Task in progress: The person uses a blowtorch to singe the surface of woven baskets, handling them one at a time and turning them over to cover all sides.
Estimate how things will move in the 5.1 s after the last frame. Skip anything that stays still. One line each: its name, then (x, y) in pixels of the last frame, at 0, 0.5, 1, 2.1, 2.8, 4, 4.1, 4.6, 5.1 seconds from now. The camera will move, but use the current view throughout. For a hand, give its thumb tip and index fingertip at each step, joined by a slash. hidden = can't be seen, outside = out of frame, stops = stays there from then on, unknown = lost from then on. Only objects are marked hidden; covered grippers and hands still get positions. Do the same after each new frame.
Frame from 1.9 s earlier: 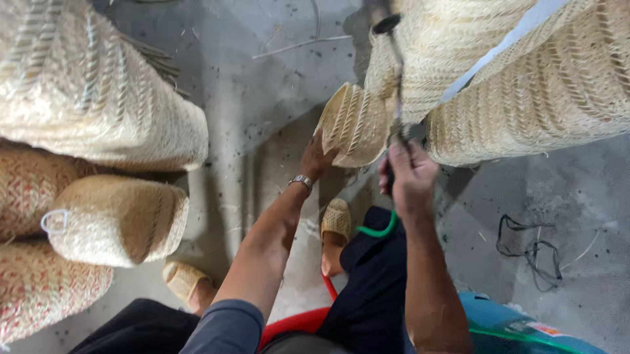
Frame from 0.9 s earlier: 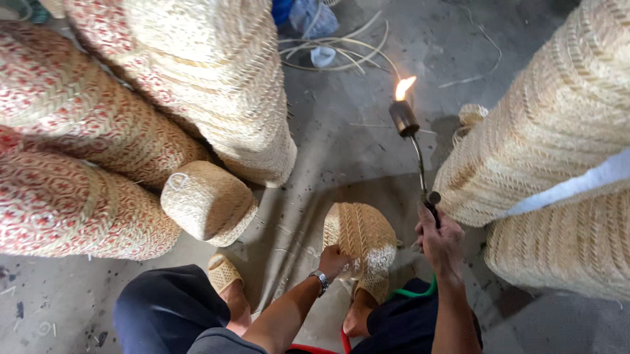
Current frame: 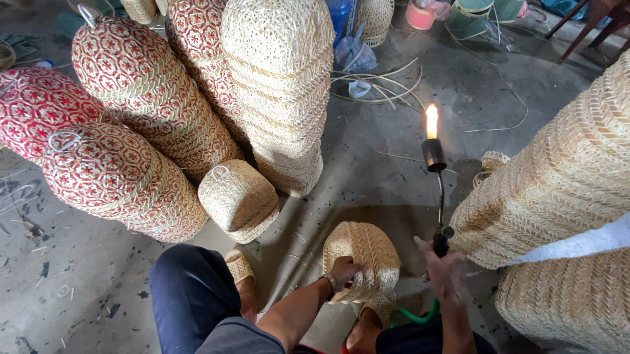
gas blowtorch with green hose: (441, 202) (408, 243) (390, 235) (429, 248) (380, 228) (432, 228) (431, 226) (441, 201) (419, 182)
plain woven basket with white loop: (349, 258) (349, 265) (351, 256) (346, 245) (347, 237) (301, 177) (301, 174) (317, 180) (326, 184)
small nested bunch of plain woven baskets: (377, 261) (380, 268) (394, 263) (367, 262) stops
left hand: (367, 266)/(356, 269) (355, 273)/(354, 275) (358, 278)/(361, 272) (332, 260)/(335, 260) (352, 248)/(355, 258) (302, 228)/(291, 222) (302, 231)/(292, 227) (305, 247)/(308, 240) (308, 250)/(314, 240)
right hand: (421, 241)/(429, 258) (393, 269)/(402, 276) (379, 259)/(395, 256) (412, 263)/(419, 273) (377, 255)/(387, 262) (460, 271)/(472, 265) (460, 269)/(472, 263) (464, 240)/(472, 233) (440, 217)/(455, 215)

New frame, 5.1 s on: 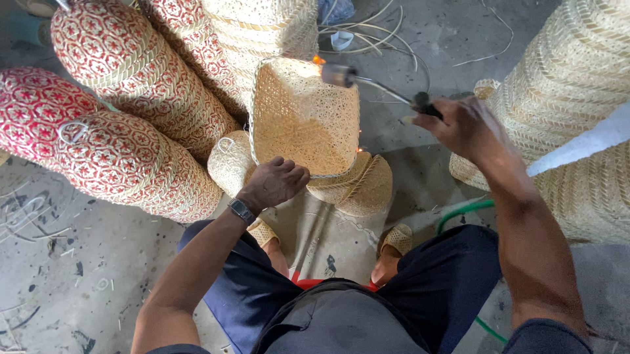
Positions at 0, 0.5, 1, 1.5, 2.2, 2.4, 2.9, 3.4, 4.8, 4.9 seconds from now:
gas blowtorch with green hose: (390, 92) (394, 92) (424, 82) (410, 100) (390, 103) (372, 134) (338, 161) (341, 159) (344, 140) (352, 145)
plain woven basket with white loop: (304, 118) (310, 116) (314, 109) (334, 130) (351, 182) (335, 156) (298, 124) (255, 111) (290, 125) (293, 125)
left hand: (298, 184)/(302, 174) (302, 181)/(306, 173) (334, 171)/(329, 162) (367, 182)/(360, 168) (302, 170)/(308, 163) (291, 169)/(297, 164) (269, 166)/(268, 158) (244, 162)/(235, 154) (267, 166)/(267, 163) (267, 164)/(268, 162)
right hand: (413, 121)/(428, 120) (416, 120)/(429, 117) (403, 133)/(415, 151) (386, 146)/(393, 156) (400, 149)/(407, 149) (389, 170)/(397, 164) (358, 187)/(372, 188) (364, 193)/(376, 189) (364, 169)/(376, 160) (364, 170)/(381, 169)

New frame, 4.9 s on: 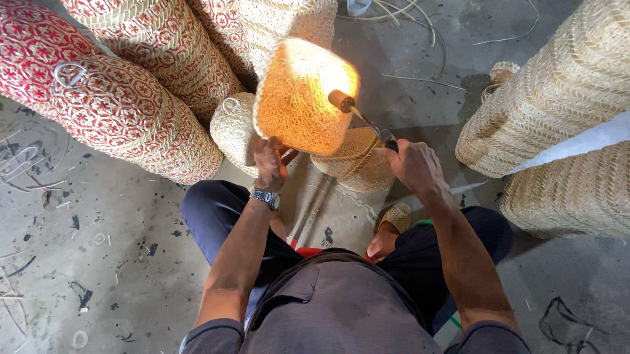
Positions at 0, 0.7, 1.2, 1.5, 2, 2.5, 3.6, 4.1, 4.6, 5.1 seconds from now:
gas blowtorch with green hose: (367, 122) (338, 137) (391, 128) (390, 132) (383, 123) (348, 132) (375, 146) (375, 134) (406, 121) (392, 121)
plain woven basket with white loop: (306, 97) (327, 99) (298, 92) (294, 102) (299, 120) (319, 120) (268, 124) (294, 119) (294, 124) (283, 114)
left hand: (276, 136)/(277, 134) (292, 138)/(291, 130) (263, 125)/(261, 119) (254, 116)/(255, 113) (257, 112)/(257, 106) (277, 114)/(276, 115) (285, 108)/(281, 96) (289, 114)/(291, 105) (262, 115)/(263, 119) (228, 112)/(233, 112)
right hand: (377, 149)/(394, 149) (358, 156)/(369, 158) (404, 163)/(414, 168) (407, 162)/(419, 175) (401, 155)/(408, 164) (366, 162)/(372, 162) (399, 169)/(412, 187) (407, 161)/(416, 179) (431, 147)/(443, 169) (434, 148)/(445, 169)

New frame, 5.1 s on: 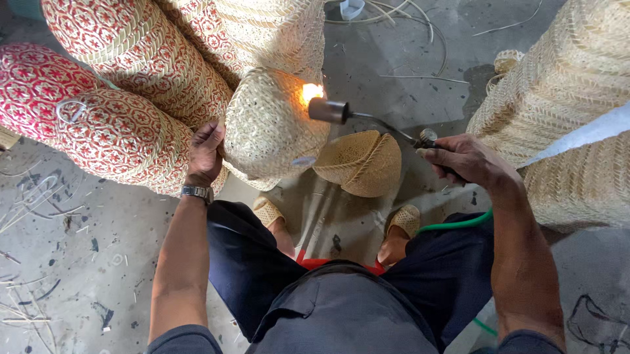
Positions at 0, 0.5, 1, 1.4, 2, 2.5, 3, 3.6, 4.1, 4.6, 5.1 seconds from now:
gas blowtorch with green hose: (382, 124) (393, 112) (389, 119) (391, 114) (384, 118) (368, 112) (362, 134) (379, 119) (406, 105) (407, 103) (390, 99)
plain woven basket with white loop: (275, 124) (270, 112) (267, 99) (269, 100) (274, 99) (287, 112) (268, 95) (267, 90) (265, 94) (263, 89) (278, 91)
left hand: (219, 126)/(225, 126) (216, 129)/(231, 119) (230, 136)/(239, 125) (230, 130)/(235, 135) (240, 127)/(247, 132) (250, 130)/(255, 133) (245, 127)/(248, 128) (231, 131)/(238, 120) (200, 115)/(210, 104) (198, 115)/(207, 110) (238, 117)/(241, 128)
right hand: (427, 149)/(440, 169) (434, 143)/(450, 164) (430, 145)/(439, 164) (428, 144)/(437, 162) (417, 147)/(420, 156) (404, 134)/(415, 148) (401, 164)/(407, 163) (414, 155)/(421, 163) (451, 132)/(463, 152) (449, 142)/(456, 157) (431, 132)/(437, 142)

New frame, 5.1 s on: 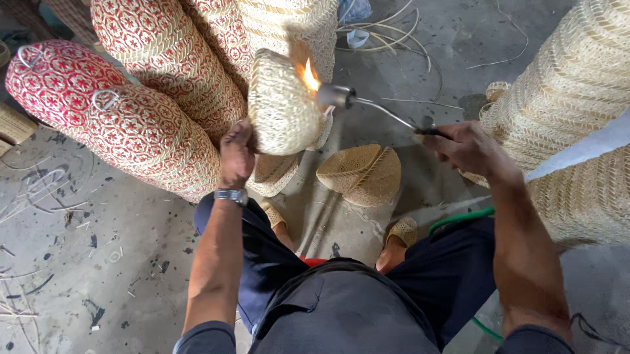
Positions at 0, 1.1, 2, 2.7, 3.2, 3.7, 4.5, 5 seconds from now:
gas blowtorch with green hose: (387, 112) (378, 126) (403, 98) (405, 100) (375, 110) (334, 163) (366, 154) (366, 136)
plain woven basket with white loop: (285, 102) (295, 97) (296, 106) (348, 164) (329, 150) (273, 121) (269, 115) (273, 114)
left hand: (246, 123)/(249, 134) (288, 155)/(291, 148) (306, 172)/(306, 167) (322, 177)/(303, 158) (293, 177)/(295, 178) (270, 162)/(249, 153) (262, 155)/(241, 144) (265, 159)/(240, 146)
right hand: (423, 142)/(428, 153) (418, 157)/(423, 159) (401, 143)/(412, 160) (396, 150)/(404, 155) (387, 150)/(391, 158) (354, 184)/(361, 185) (387, 183)/(393, 194) (386, 167)/(392, 184)

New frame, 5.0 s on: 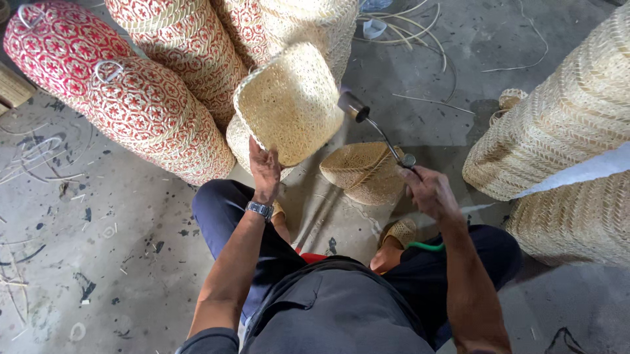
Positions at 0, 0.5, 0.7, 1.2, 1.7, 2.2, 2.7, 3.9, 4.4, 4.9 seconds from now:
gas blowtorch with green hose: (384, 137) (378, 117) (380, 119) (402, 134) (359, 166) (435, 111) (446, 102) (388, 128) (358, 131) (362, 131)
plain woven basket with white loop: (288, 104) (310, 126) (311, 131) (305, 128) (279, 104) (277, 116) (246, 92) (254, 119) (253, 111) (253, 108)
left hand: (277, 150)/(253, 134) (277, 155)/(262, 130) (272, 154)/(262, 126) (272, 153)/(261, 131) (279, 146)/(273, 142) (288, 159)/(277, 153) (248, 135)/(223, 126) (228, 119)/(229, 104) (194, 102)/(205, 90) (203, 100)/(206, 88)
right hand: (402, 171)/(405, 188) (407, 147)/(413, 163) (405, 147)/(415, 164) (426, 161)/(427, 170) (391, 186)/(395, 187) (444, 144)/(442, 163) (454, 136)/(450, 153) (412, 147)/(411, 160) (390, 151)/(395, 166) (393, 147)/(403, 162)

